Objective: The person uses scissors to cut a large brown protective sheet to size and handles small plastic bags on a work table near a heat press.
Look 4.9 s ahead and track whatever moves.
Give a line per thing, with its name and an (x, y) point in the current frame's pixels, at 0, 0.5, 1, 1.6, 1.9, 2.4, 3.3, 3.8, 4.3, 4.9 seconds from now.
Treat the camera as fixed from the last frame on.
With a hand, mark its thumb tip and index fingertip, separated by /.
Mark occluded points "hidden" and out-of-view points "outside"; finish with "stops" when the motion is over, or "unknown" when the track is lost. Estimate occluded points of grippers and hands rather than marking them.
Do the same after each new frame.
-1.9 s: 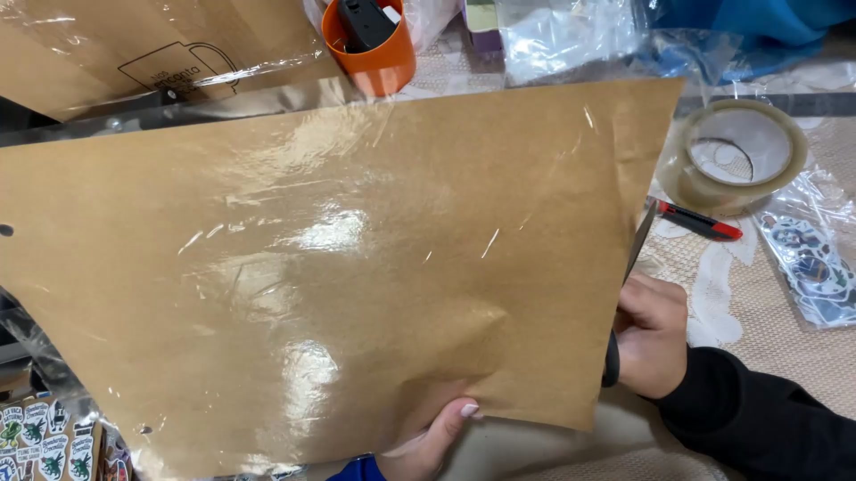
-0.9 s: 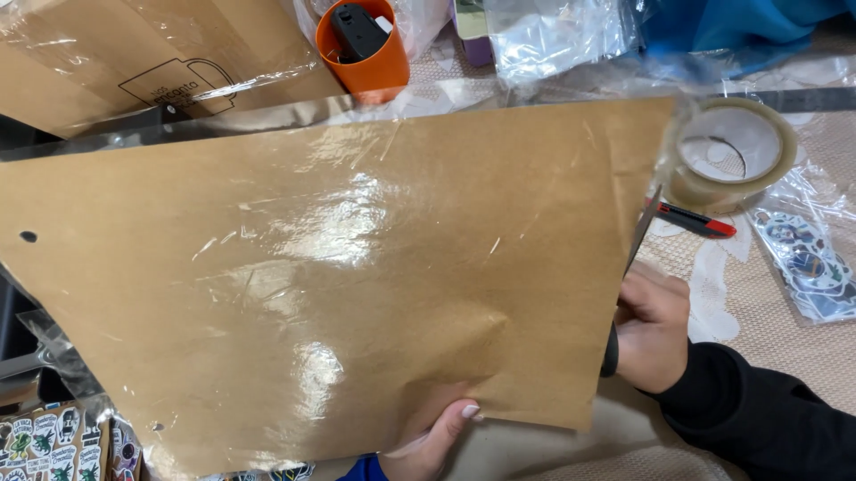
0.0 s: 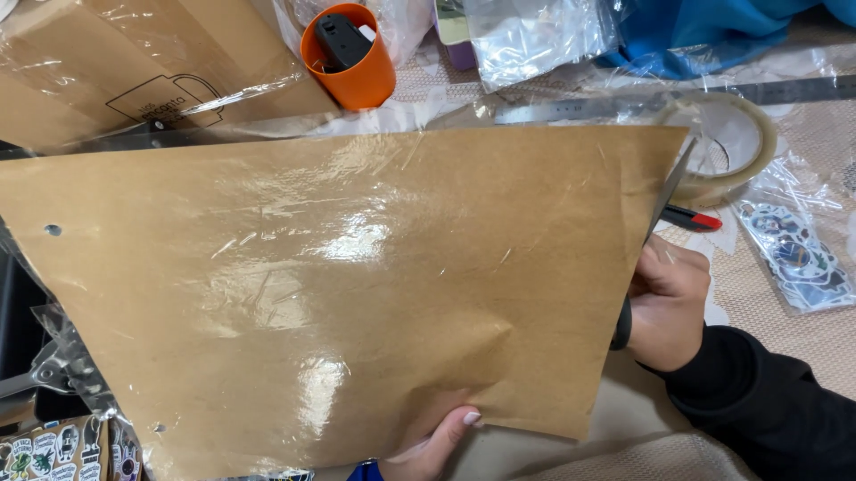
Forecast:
brown paper sheet covered in clear tape: (354, 294) (354, 294) (359, 297) (351, 296) (373, 271) (410, 288) (398, 293) stops
black-handled scissors: (653, 227) (638, 274) (676, 216) (686, 202) (663, 188) (511, 293) (499, 335) (606, 242) (589, 256) (588, 257)
left hand: (468, 411)/(470, 384) (468, 412)/(471, 393) (470, 416)/(476, 395) (469, 416)/(469, 399) (449, 377)/(462, 394) (466, 388)/(494, 386) (445, 346)/(450, 338) (336, 321)/(374, 332) (375, 304)/(387, 240) (483, 359)/(466, 277)
right hand: (569, 290)/(593, 267) (572, 280)/(592, 250) (586, 266)/(609, 253) (602, 243)/(632, 247) (614, 208)/(636, 228) (530, 299)/(529, 297) (514, 309)/(500, 305) (583, 274)/(609, 214) (592, 285)/(572, 245) (491, 170)/(471, 181)

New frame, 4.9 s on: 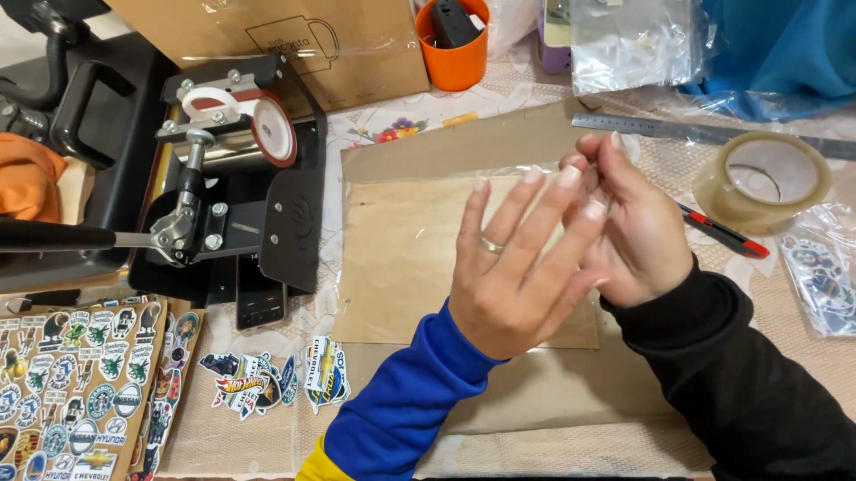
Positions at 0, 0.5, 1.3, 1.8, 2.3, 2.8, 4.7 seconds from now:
brown paper sheet covered in clear tape: (448, 257) (448, 257) (448, 257) (448, 257) (448, 257) (448, 257) (313, 107)
left hand: (598, 273)/(595, 208) (578, 372)/(618, 227) (396, 287)/(405, 255) (346, 252)/(312, 246) (328, 199)/(360, 205) (325, 256)/(313, 233) (405, 221)/(402, 210)
right hand: (609, 141)/(589, 145) (596, 267)/(494, 225) (440, 320)/(422, 265) outside unknown

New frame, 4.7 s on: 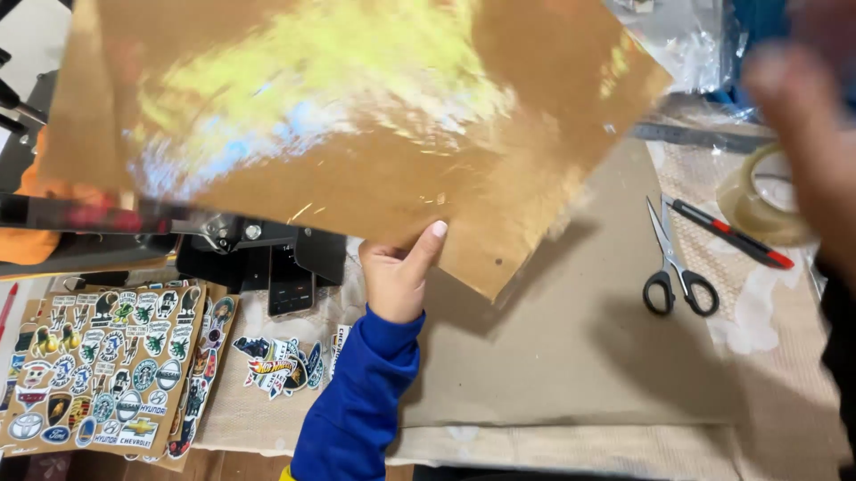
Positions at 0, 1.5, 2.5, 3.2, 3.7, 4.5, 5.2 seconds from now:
brown paper sheet covered in clear tape: (354, 114) (323, 95) (312, 93) (365, 111) (377, 113) stops
black-handled scissors: (670, 261) (699, 157) (610, 256) (631, 258) stops
left hand: (441, 227)/(438, 215) (465, 190)/(402, 158) (419, 193)/(425, 196) (454, 207)/(468, 223) stops
right hand: (770, 71)/(779, 31) (651, 200)/(662, 185) (560, 310)/(572, 269) (576, 275)/(601, 268) stops

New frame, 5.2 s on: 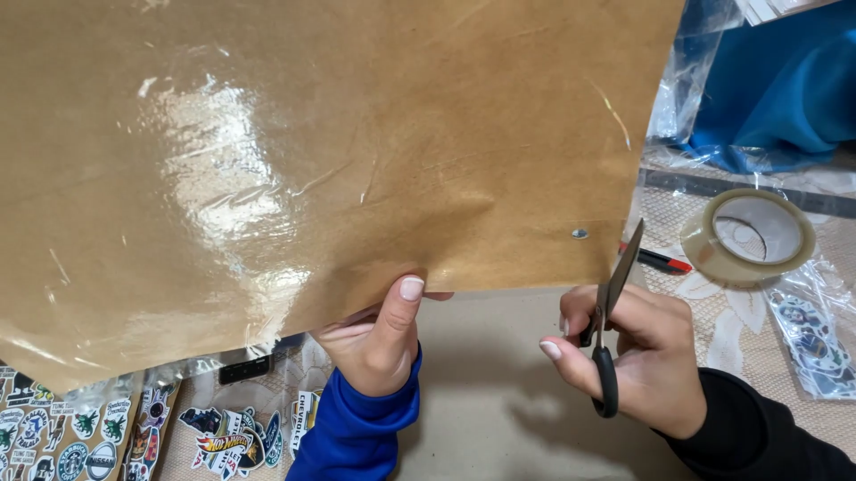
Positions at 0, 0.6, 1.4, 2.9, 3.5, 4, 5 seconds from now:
brown paper sheet covered in clear tape: (328, 158) (314, 140) (320, 126) (368, 127) (401, 137) (411, 138) (451, 145)
black-handled scissors: (603, 321) (605, 309) (627, 318) (657, 297) (712, 263) (719, 258) hidden
left hand: (415, 280)/(428, 291) (418, 282)/(431, 294) (424, 284)/(411, 272) (457, 299)/(469, 314) (477, 313)/(487, 323) (483, 314)/(491, 327) (380, 286)/(346, 259)
right hand: (545, 339)/(578, 337) (545, 334)/(580, 336) (570, 335)/(598, 337) (602, 308)/(632, 318) (616, 315)/(642, 279) (617, 307)/(644, 280) (629, 252)/(656, 276)

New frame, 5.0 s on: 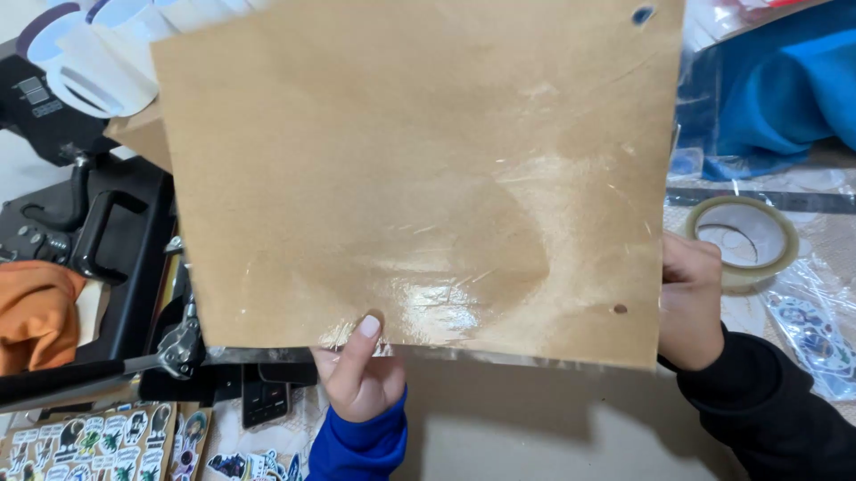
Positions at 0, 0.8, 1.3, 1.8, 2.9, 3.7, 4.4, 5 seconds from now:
brown paper sheet covered in clear tape: (428, 187) (443, 316) (395, 309) (400, 317) (404, 319) (367, 225) stops
black-handled scissors: hidden (597, 335) (607, 356) (616, 340) (621, 336) (597, 254) (598, 250) (596, 247)
left hand: (375, 320)/(343, 298) (424, 396)/(405, 373) (413, 413)/(416, 410) (410, 426)/(388, 403) (414, 425)/(389, 401) (379, 352)/(369, 331) stops
right hand: (600, 268)/(628, 288) (568, 357)/(588, 358) (561, 386)/(569, 361) (574, 365)/(593, 360) (575, 364)/(588, 351) (541, 297)/(555, 272) (541, 291)/(562, 282) (543, 289)/(562, 282)

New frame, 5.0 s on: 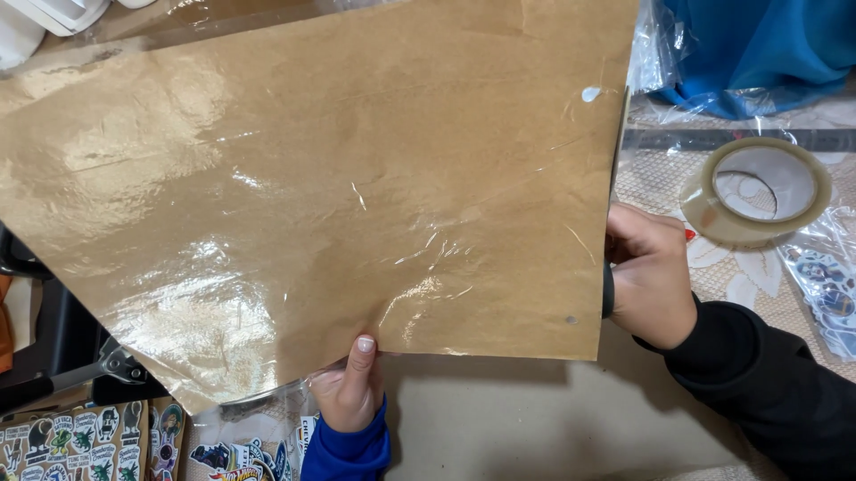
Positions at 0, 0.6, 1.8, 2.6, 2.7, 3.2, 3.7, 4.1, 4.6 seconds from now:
brown paper sheet covered in clear tape: (334, 194) (353, 199) (365, 211) (369, 220) (369, 220) (379, 233) (448, 302) (437, 322) (441, 340)
black-handled scissors: (613, 207) (632, 196) (637, 254) (669, 170) (671, 168) (710, 147) (545, 307) (519, 333) (492, 340)
left hand: (366, 336)/(347, 315) (369, 340)/(344, 308) (374, 345)/(358, 316) (373, 344)/(346, 313) (373, 345)/(353, 314) (378, 352)/(362, 327) (410, 411)/(408, 423) (400, 444)/(427, 425) (440, 432)/(414, 400)
right hand: (549, 260)/(571, 250) (556, 258)/(573, 212) (569, 237)/(589, 192) (579, 220)/(599, 187) (581, 219)/(601, 184) (635, 164)/(662, 177) (570, 321)/(563, 328) (533, 353)/(542, 347) (502, 354)/(523, 342)

